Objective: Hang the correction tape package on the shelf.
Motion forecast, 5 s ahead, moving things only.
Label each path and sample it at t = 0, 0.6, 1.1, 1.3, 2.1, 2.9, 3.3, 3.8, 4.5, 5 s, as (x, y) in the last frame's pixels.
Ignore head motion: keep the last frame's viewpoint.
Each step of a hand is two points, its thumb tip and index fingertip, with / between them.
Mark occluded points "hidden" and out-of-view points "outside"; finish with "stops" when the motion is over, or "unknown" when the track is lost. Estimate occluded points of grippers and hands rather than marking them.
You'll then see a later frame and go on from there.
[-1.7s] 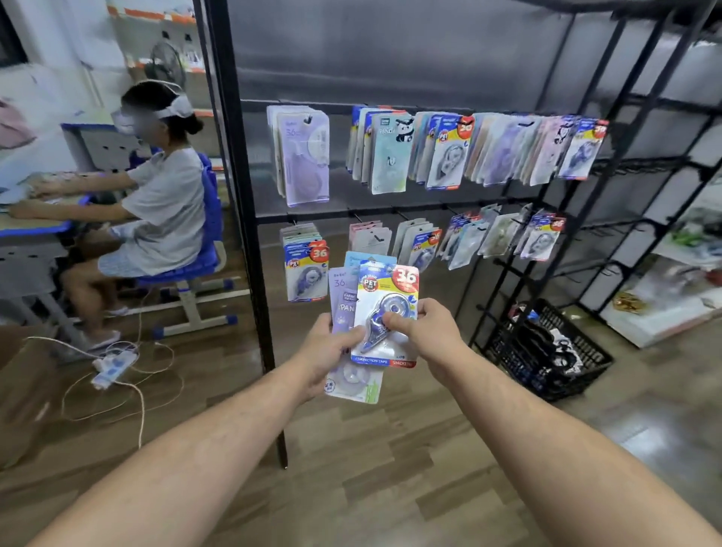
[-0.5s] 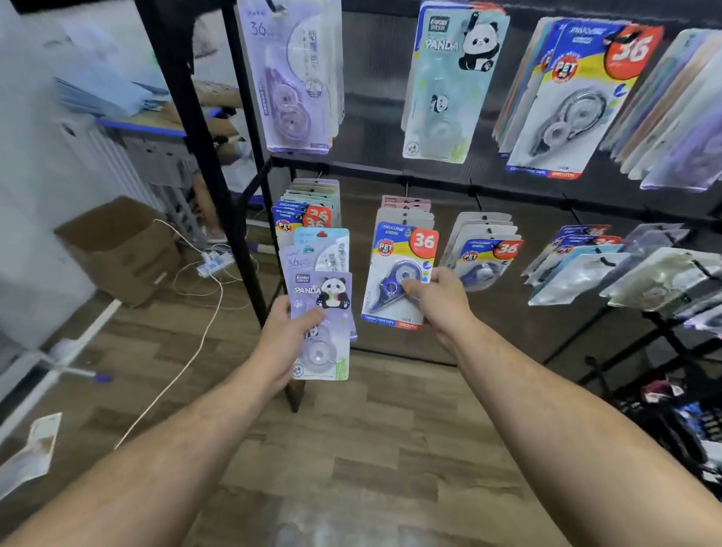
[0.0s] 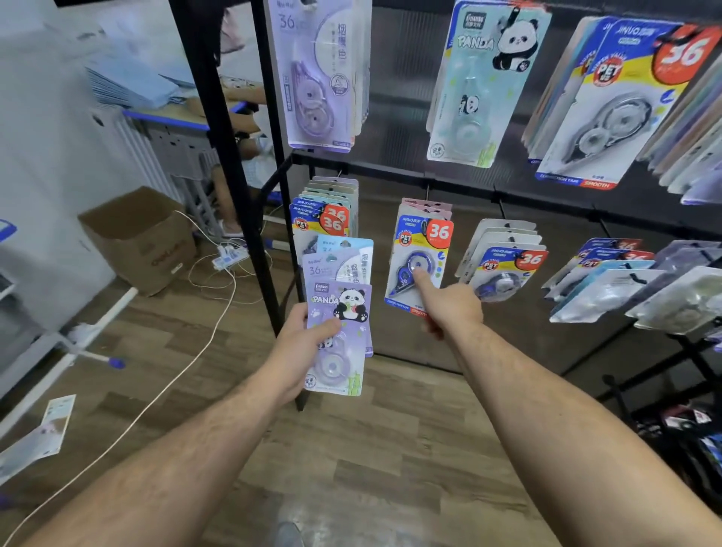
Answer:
blue and white 36 correction tape pack: (417, 264) (438, 228) (438, 228) (438, 228) (438, 228) hidden hidden hidden hidden hidden
light blue correction tape pack: (347, 248) (408, 264) (419, 280) (418, 274) (432, 247) hidden hidden hidden hidden hidden
purple panda correction tape pack: (336, 338) (378, 349) (360, 333) (364, 331) (404, 326) (422, 273) (417, 266) (421, 265) (417, 244) (429, 210)
lavender 36 correction tape pack: (333, 270) (374, 275) (355, 260) (362, 261) (392, 253) (354, 279) (357, 279) (366, 276) (366, 276) (387, 280)
left hand: (338, 325)/(332, 312) (370, 333)/(372, 314) (354, 318)/(355, 304) (358, 319)/(360, 307) (383, 284)/(387, 294) (342, 292)/(350, 285) (344, 293)/(351, 284) (355, 289)/(362, 280) (354, 290)/(362, 281) (372, 297)/(379, 290)
right hand: (417, 267)/(424, 308) (400, 292)/(394, 297) (436, 269)/(434, 280) (431, 263)/(435, 279) (406, 314)/(425, 319) (437, 267)/(440, 272) (434, 269)/(439, 277) (437, 270)/(442, 278) (432, 257)/(438, 271) (418, 266)/(417, 274)

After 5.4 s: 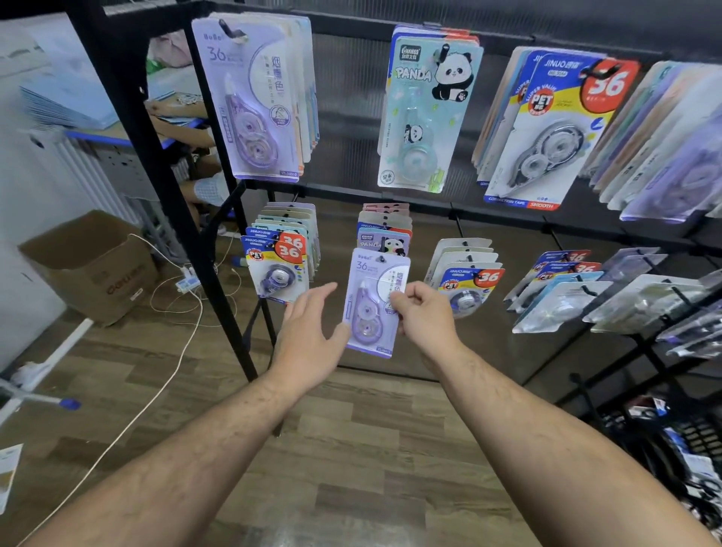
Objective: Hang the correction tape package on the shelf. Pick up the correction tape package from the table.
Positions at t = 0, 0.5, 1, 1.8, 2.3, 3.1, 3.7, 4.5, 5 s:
lavender 36 correction tape pack: (375, 302) (376, 268) stops
left hand: (344, 323)/(334, 286) (340, 335)/(340, 297) (273, 375)/(272, 329) outside unknown
right hand: (393, 296)/(397, 305) (402, 279)/(407, 296) (293, 356)/(294, 333) outside unknown

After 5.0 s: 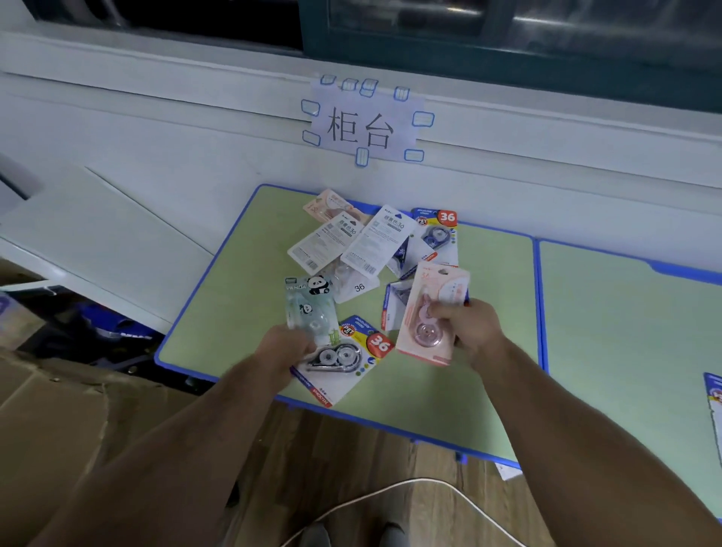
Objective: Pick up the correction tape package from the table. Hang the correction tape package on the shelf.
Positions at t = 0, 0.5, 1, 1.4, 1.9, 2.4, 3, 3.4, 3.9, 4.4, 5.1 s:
pink correction tape pack: (433, 312) (475, 316) (587, 309) outside hidden hidden hidden hidden hidden hidden hidden
green panda correction tape pack: (311, 310) (348, 267) (448, 225) (568, 246) outside hidden hidden hidden hidden hidden hidden
blue and white 36 correction tape pack: (397, 305) (408, 320) (487, 290) (590, 337) outside hidden hidden hidden hidden hidden hidden
36 correction tape pack with grey dispenser: (341, 360) (381, 367) (476, 359) (557, 423) outside hidden hidden hidden hidden hidden hidden
left hand: (309, 349)/(314, 341) (354, 334)/(356, 316) (440, 281)/(451, 273) (543, 305)/(598, 325) outside unknown
right hand: (421, 318)/(430, 311) (474, 320)/(452, 304) (580, 312)/(557, 297) (714, 408)/(693, 382) unknown

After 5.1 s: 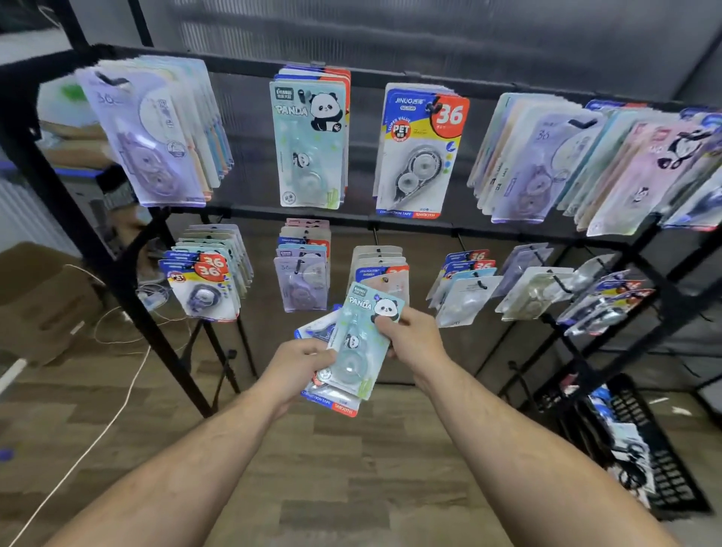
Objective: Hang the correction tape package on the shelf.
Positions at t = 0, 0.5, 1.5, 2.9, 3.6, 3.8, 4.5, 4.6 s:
green panda correction tape pack: (362, 339) (380, 330) (383, 290) (383, 290) hidden hidden hidden hidden
blue and white 36 correction tape pack: (320, 329) (295, 324) (327, 321) (374, 311) (383, 266) stops
36 correction tape pack with grey dispenser: (333, 396) (293, 371) (318, 370) (283, 332) (322, 333) (341, 335) (384, 319) (380, 316)
left hand: (335, 357)/(338, 362) (291, 336)/(281, 348) (309, 352)/(296, 335) (272, 348)/(266, 332) (307, 356)/(299, 340) (325, 355)/(316, 339) (345, 339)/(340, 306) (341, 340)/(337, 307)
right hand: (378, 321)/(374, 316) (395, 308)/(404, 318) (361, 325)/(366, 330) (393, 287)/(401, 290) (394, 272)/(410, 277) (378, 301)/(381, 311) (397, 291)/(407, 303) (396, 290)/(406, 301)

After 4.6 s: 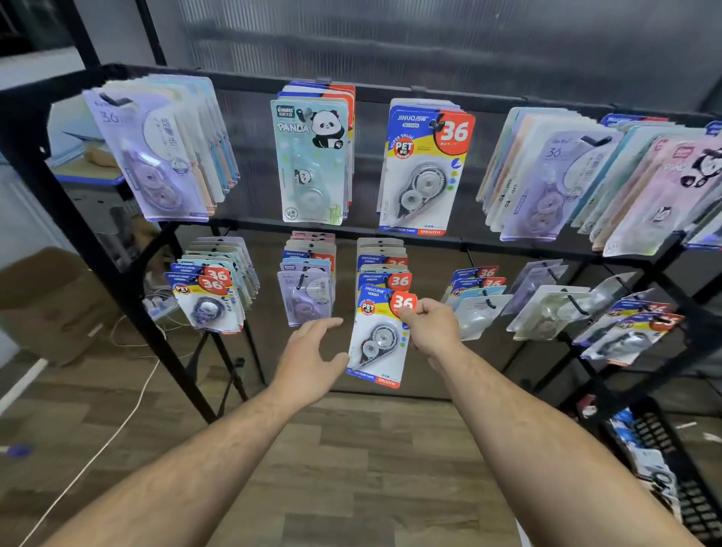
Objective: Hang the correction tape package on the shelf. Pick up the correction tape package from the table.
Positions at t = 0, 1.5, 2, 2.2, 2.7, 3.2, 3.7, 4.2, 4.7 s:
36 correction tape pack with grey dispenser: (381, 336) (362, 318) hidden hidden hidden hidden hidden hidden hidden
left hand: (342, 358)/(340, 323) (129, 448)/(112, 400) outside outside unknown
right hand: (400, 307)/(410, 319) (161, 423)/(164, 387) outside outside outside unknown

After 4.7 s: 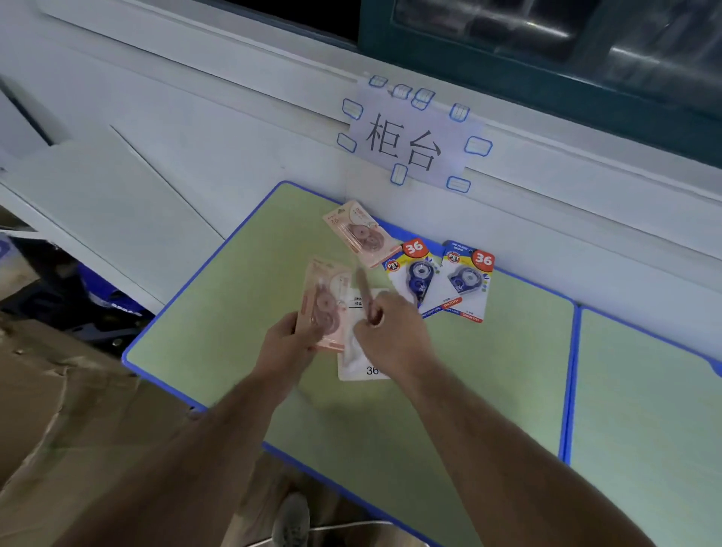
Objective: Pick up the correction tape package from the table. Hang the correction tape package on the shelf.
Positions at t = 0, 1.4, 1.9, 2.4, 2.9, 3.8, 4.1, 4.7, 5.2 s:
pink correction tape pack with white back: (364, 293) (364, 321) (356, 328) (355, 329) (368, 350) outside hidden hidden hidden
pink correction tape pack with white back: (328, 303) (351, 377) (345, 387) (344, 385) (340, 411) hidden hidden hidden hidden
white 36 correction tape pack: (359, 347) (328, 310) (343, 393) (341, 394) (333, 417) outside hidden hidden hidden
blue and white 36 correction tape pack: (419, 279) (418, 294) (415, 348) (404, 362) (463, 408) hidden hidden hidden hidden
blue and white 36 correction tape pack: (464, 281) (473, 303) (473, 330) (468, 325) (468, 325) (468, 325) hidden hidden hidden
left hand: (332, 330)/(328, 329) (371, 341)/(358, 343) (360, 358)/(357, 345) (355, 355)/(357, 342) (367, 382)/(369, 371) unknown
right hand: (365, 322)/(375, 327) (413, 323)/(434, 315) (398, 358)/(434, 337) (393, 373)/(429, 335) (430, 408)/(483, 411) unknown

